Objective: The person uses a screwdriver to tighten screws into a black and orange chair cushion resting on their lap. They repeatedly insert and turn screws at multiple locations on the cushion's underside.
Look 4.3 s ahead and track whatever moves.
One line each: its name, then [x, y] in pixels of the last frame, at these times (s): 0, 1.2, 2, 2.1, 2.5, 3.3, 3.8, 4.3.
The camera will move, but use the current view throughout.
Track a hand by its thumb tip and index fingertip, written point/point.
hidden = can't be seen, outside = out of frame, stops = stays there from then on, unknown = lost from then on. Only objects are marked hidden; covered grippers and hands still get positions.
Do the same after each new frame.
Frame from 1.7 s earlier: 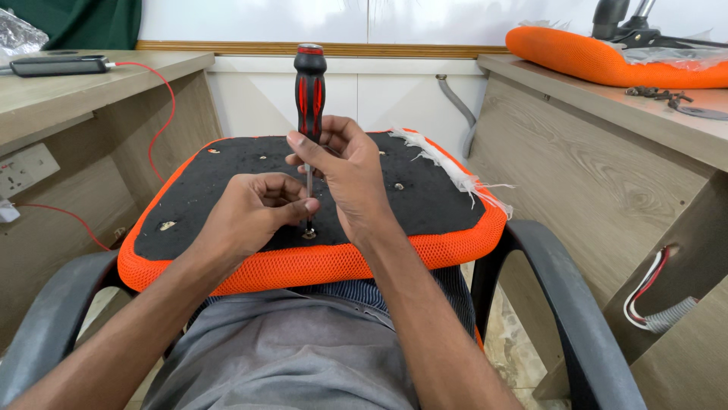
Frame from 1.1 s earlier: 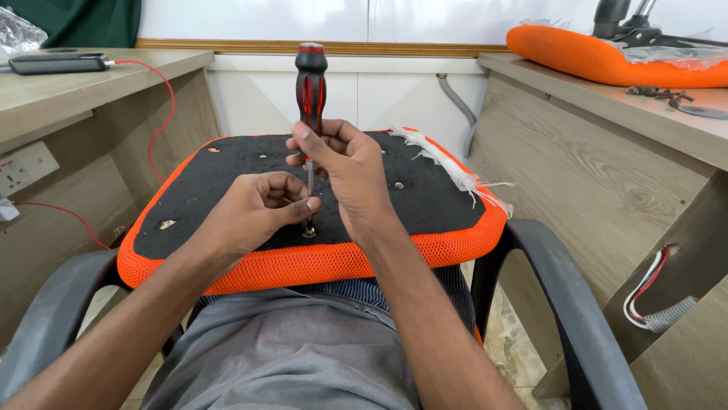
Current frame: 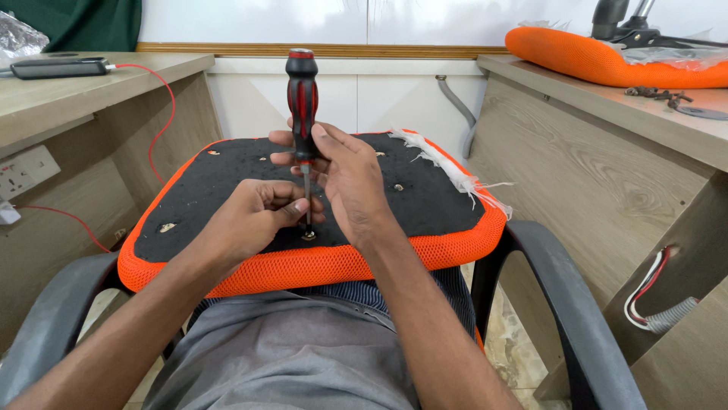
red and black screwdriver: [304, 128] [325, 132] [312, 130] [311, 130] [311, 130] [308, 128] [307, 128] [323, 131]
left hand: [309, 202]/[321, 209] [321, 214]/[310, 216] [315, 209]/[317, 213] stops
right hand: [320, 127]/[291, 124] [295, 136]/[302, 128] [307, 133]/[306, 129] [307, 131]/[304, 130] [303, 135]/[297, 133] [305, 129]/[297, 119] [298, 128]/[287, 118] [318, 125]/[307, 120]

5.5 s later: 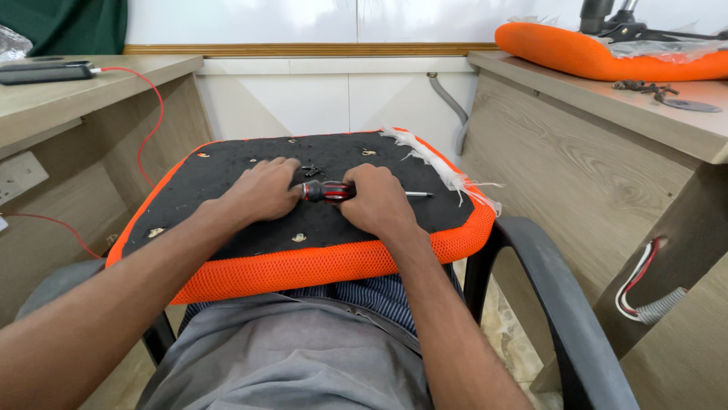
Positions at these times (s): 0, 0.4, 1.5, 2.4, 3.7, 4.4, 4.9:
red and black screwdriver: [350, 191] [365, 178] [457, 155] [435, 154] [447, 153] [427, 174] [434, 157]
black and orange chair cushion: [305, 203] [305, 203] [305, 203] [302, 200] [305, 194] [319, 195] [322, 189]
left hand: [301, 193]/[294, 167] [314, 180]/[320, 173] [245, 167]/[244, 169] [177, 195]/[174, 190] [173, 196]/[165, 213] [175, 204]/[163, 226] [239, 218]/[229, 240]
right hand: [348, 200]/[347, 192] [356, 181]/[360, 176] [428, 136]/[435, 149] [415, 133]/[421, 138] [434, 161]/[444, 152] [416, 188]/[430, 171] [426, 165]/[432, 152]

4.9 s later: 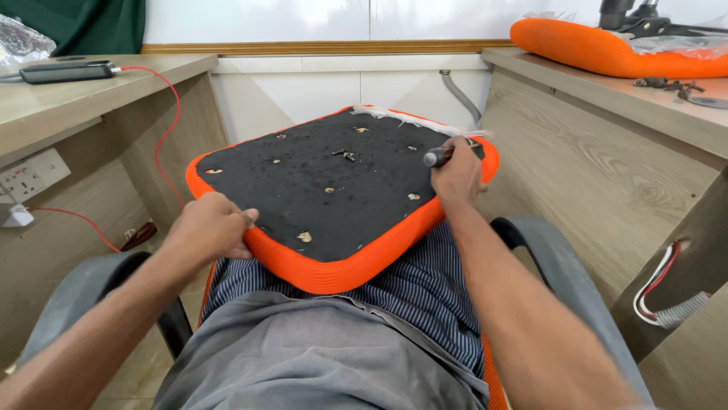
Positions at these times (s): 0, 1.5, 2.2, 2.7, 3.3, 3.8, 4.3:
red and black screwdriver: [448, 154] [409, 172] [433, 163] [426, 161] [432, 158] [441, 162] [446, 156]
black and orange chair cushion: [336, 186] [343, 178] [343, 180] [331, 179] [335, 192] [336, 202] [328, 198]
left hand: [255, 214]/[245, 236] [179, 172]/[186, 182] [217, 191]/[200, 205] [211, 176]/[208, 202] [198, 194]/[214, 222] [195, 215]/[181, 235] [203, 204]/[208, 235]
right hand: [439, 161]/[446, 148] [406, 184]/[410, 164] [433, 177]/[427, 155] [425, 174]/[417, 151] [437, 169]/[431, 151] [442, 176]/[443, 160] [441, 173]/[458, 174]

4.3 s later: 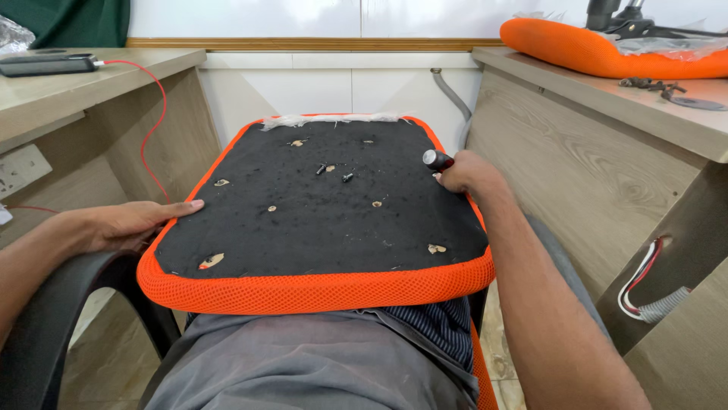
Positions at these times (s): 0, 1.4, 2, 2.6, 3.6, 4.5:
red and black screwdriver: [444, 163] [354, 159] [302, 199] [299, 206] [299, 211] [300, 212]
small dark screw: hidden hidden [205, 228] [213, 239] [219, 243] [220, 245]
left hand: [200, 205]/[203, 236] [154, 176]/[169, 181] [224, 233]/[233, 229] [225, 243]/[230, 232] [222, 248]/[231, 242] [231, 253]/[230, 242]
right hand: [438, 180]/[455, 182] [341, 166]/[348, 149] [310, 206]/[286, 196] [309, 212]/[285, 202] stops

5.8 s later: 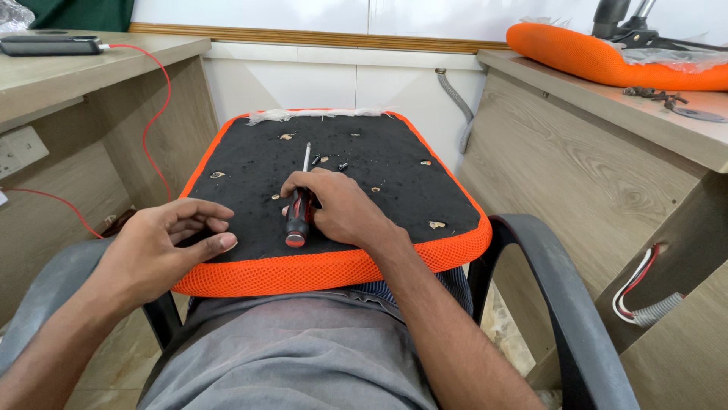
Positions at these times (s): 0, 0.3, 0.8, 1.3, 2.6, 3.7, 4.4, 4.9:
red and black screwdriver: [300, 200] [330, 150] [302, 133] [416, 140] [495, 138] [477, 159] [475, 151] [460, 142]
black and orange chair cushion: [322, 190] [322, 190] [322, 190] [320, 188] [331, 183] [351, 184] [339, 188] [330, 188]
left hand: [225, 239]/[226, 225] [218, 236]/[226, 218] [232, 248]/[222, 210] [231, 263]/[192, 211] [287, 250]/[224, 222] [238, 158]/[239, 179] [220, 187]/[224, 192] [214, 187]/[190, 180]
right hand: [310, 208]/[288, 195] [300, 148]/[306, 158] [272, 117]/[275, 162] [406, 123]/[398, 154] [489, 124]/[478, 140] [470, 144]/[459, 168] [467, 138]/[458, 159] [452, 128]/[445, 153]

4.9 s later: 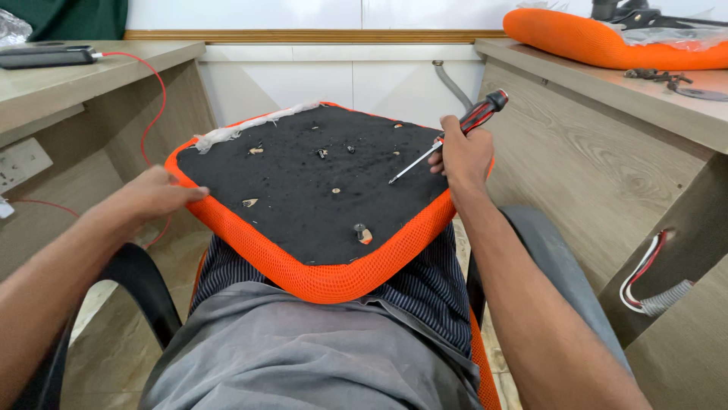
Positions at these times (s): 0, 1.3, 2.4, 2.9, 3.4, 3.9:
red and black screwdriver: [455, 132] [367, 115] [376, 121] [392, 123] [381, 122] [357, 124]
left hand: [207, 189]/[183, 182] [374, 263]/[367, 214] [375, 208]/[376, 205] [371, 212]/[381, 211] [375, 205]/[371, 204] [369, 205]/[373, 204]
right hand: [447, 118]/[440, 144] [353, 119]/[382, 145] [373, 158]/[352, 140] [382, 170]/[376, 161] [366, 178]/[382, 171] [377, 126]/[350, 128]

